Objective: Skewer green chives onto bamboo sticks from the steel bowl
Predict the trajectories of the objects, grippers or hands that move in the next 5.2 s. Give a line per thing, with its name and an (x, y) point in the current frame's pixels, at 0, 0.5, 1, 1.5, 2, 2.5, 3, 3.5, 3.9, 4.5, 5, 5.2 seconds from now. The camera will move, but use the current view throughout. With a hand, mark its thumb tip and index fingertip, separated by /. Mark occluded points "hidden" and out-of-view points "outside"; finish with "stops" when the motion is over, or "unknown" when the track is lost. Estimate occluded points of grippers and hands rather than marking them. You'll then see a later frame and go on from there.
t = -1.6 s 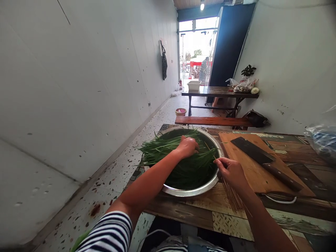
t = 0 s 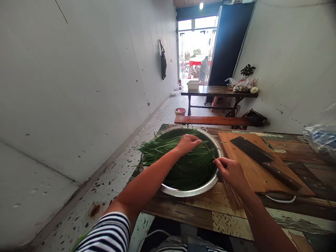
left hand: (202, 142)/(201, 143) (200, 142)/(200, 142) (200, 143)/(201, 142) (200, 142)/(201, 142) (203, 147)/(205, 145) (201, 141)/(202, 140) (201, 141)/(203, 141) (203, 144)/(203, 142) (201, 143)/(201, 142) (201, 143)/(202, 142) (207, 151)/(209, 149) (202, 142)/(204, 143)

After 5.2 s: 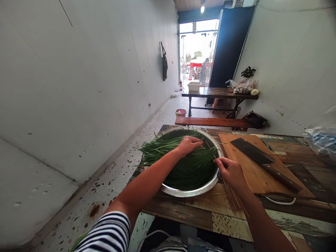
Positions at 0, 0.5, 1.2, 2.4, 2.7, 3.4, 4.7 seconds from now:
left hand: (203, 143)/(204, 144) (204, 144)/(205, 145) (204, 144)/(206, 144) (204, 144)/(206, 144) (203, 144)/(206, 144) (205, 147)/(207, 146) (196, 154)/(198, 155)

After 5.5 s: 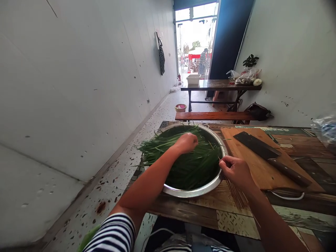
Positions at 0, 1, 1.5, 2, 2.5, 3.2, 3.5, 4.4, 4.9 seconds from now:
left hand: (195, 143)/(197, 145) (202, 142)/(204, 142) (202, 143)/(206, 142) (202, 144)/(208, 141) (198, 138)/(201, 137) (198, 143)/(199, 142) (203, 141)/(204, 140) (208, 148)/(210, 145) (198, 146)/(198, 144)

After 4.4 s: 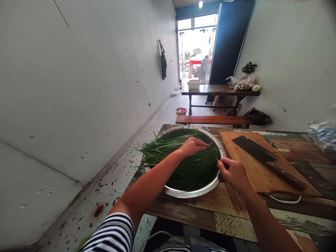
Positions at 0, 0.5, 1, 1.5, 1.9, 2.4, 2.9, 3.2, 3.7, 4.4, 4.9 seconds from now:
left hand: (206, 150)/(209, 148) (197, 148)/(197, 146) (198, 147)/(200, 148) (203, 145)/(204, 144) (203, 145)/(206, 145) (203, 146)/(206, 144) (204, 146)/(207, 144) (207, 152)/(210, 151) (195, 148)/(195, 147) (200, 145)/(203, 144) (201, 147)/(205, 146)

